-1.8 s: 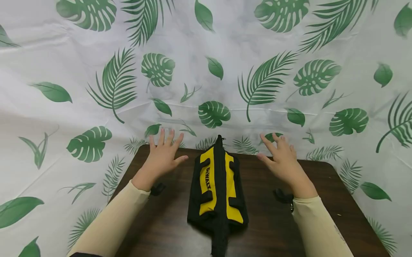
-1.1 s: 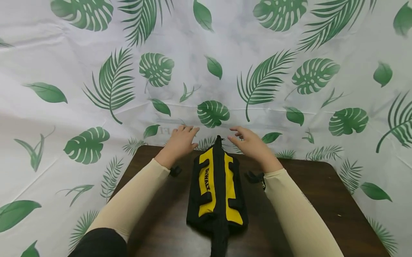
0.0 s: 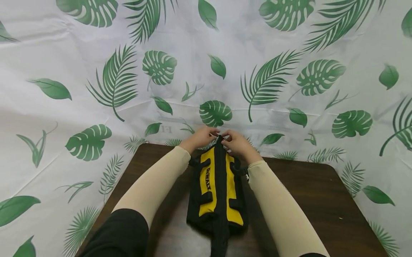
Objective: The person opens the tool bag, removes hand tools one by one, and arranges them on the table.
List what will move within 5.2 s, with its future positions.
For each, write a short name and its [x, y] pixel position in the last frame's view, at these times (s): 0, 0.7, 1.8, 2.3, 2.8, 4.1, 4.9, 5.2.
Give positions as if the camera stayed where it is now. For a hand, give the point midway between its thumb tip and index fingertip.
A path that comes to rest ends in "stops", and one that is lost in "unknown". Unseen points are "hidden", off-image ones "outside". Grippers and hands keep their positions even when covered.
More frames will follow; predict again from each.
left hand: [220, 134] [223, 137] [222, 136] [222, 136] [221, 136] [221, 144] [213, 181] [204, 180]
right hand: [223, 139] [225, 142] [225, 159] [225, 180] [226, 218] [225, 216] [231, 187] [241, 185]

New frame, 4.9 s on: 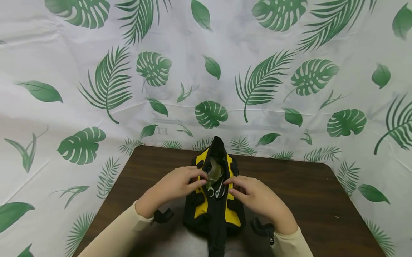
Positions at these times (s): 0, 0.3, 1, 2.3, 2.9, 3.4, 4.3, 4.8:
left hand: [209, 183] [199, 182] [195, 172] [183, 161] [190, 162] stops
right hand: [227, 189] [237, 186] [242, 180] [258, 173] [252, 168] [222, 152] [210, 159] [210, 163]

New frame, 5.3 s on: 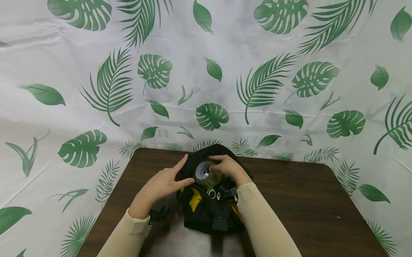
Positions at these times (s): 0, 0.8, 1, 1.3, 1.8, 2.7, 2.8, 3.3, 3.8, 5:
wide clear packing tape roll: [207, 173] [214, 169] [218, 167] [224, 166] [257, 161] [274, 169] [274, 168] [272, 169] [271, 167] [268, 166]
right hand: [211, 163] [217, 156] [223, 154] [234, 154] [273, 154] [289, 167] [289, 168] [284, 168] stops

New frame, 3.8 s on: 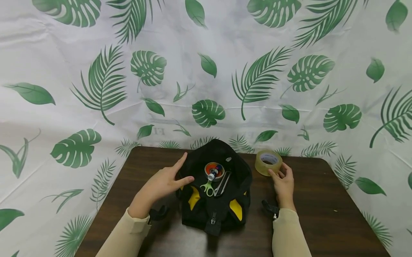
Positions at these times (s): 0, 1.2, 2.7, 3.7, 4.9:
right hand: [278, 165] [278, 163] [211, 154] [214, 169] [213, 176]

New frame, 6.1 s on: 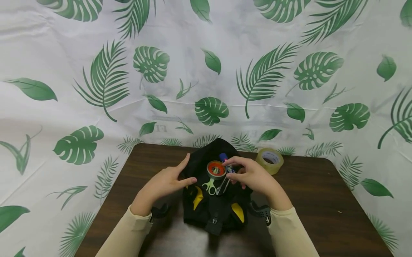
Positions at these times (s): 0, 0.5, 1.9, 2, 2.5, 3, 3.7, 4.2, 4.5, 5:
blue and white glue stick: [227, 164] [247, 162] [297, 169] [296, 169] [290, 171] [286, 172] stops
right hand: [226, 170] [250, 169] [298, 171] [297, 172] [293, 173] [290, 173] [290, 173] [293, 169] [286, 163] [263, 163]

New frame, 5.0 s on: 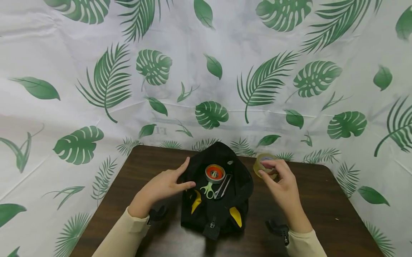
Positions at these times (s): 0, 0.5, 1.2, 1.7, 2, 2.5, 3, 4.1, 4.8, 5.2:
thin white and yellow tape roll: [215, 173] [215, 173] [215, 173] [213, 173] [213, 172] [212, 175] [211, 177] [213, 170] [235, 167] [263, 160]
right hand: [261, 168] [229, 170] [210, 166] [212, 168] [211, 170] [212, 173] [212, 176] [215, 169] [237, 168] [268, 161]

